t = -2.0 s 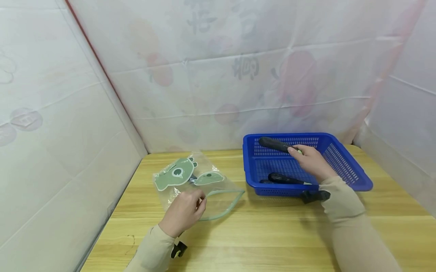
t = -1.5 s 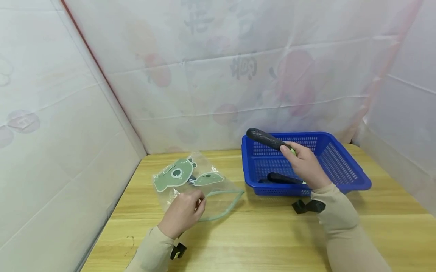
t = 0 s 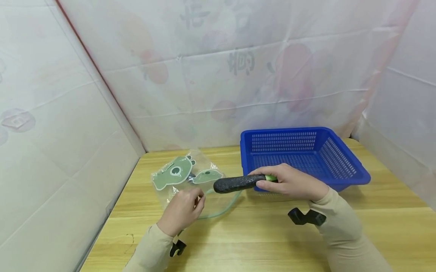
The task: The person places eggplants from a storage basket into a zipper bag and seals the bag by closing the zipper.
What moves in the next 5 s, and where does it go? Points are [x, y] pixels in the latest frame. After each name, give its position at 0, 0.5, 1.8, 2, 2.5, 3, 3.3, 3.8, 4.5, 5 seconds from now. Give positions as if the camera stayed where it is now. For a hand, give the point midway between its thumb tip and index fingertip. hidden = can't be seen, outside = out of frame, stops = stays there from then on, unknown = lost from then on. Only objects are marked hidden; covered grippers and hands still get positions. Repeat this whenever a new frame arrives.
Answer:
long dark eggplant with green stem: [243, 182] [242, 188] [228, 201] [226, 202] [216, 205] [209, 203] [206, 200] [193, 190] [189, 186] [192, 184]
right hand: [261, 182] [259, 188] [241, 199] [239, 200] [233, 205] [222, 207] [219, 204] [208, 202] [211, 201] [209, 192]

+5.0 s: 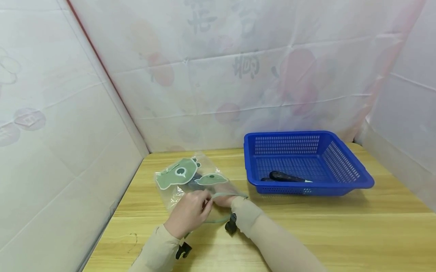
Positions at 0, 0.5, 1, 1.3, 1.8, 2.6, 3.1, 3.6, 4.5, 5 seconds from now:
right hand: [213, 193] [214, 189] [214, 189] [214, 188] [213, 188] [213, 191] [218, 202] [217, 209] [225, 203] [249, 184]

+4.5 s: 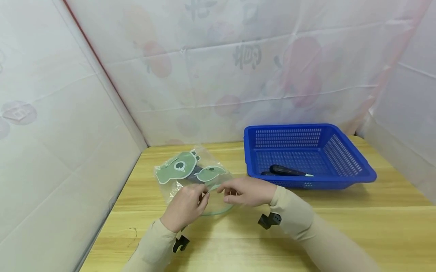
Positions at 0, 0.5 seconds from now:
right hand: [225, 198] [249, 179]

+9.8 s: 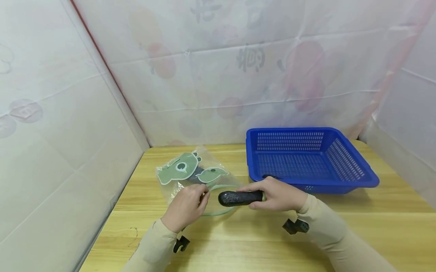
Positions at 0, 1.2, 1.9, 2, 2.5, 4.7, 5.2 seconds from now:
long dark eggplant with green stem: [243, 198] [217, 199] [211, 196] [209, 195] [201, 189] hidden hidden
right hand: [250, 200] [220, 202] [217, 199] [216, 198] [211, 196] unknown

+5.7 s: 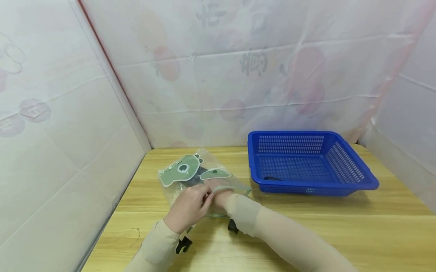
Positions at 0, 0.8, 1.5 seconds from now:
right hand: [210, 196] [230, 212] unknown

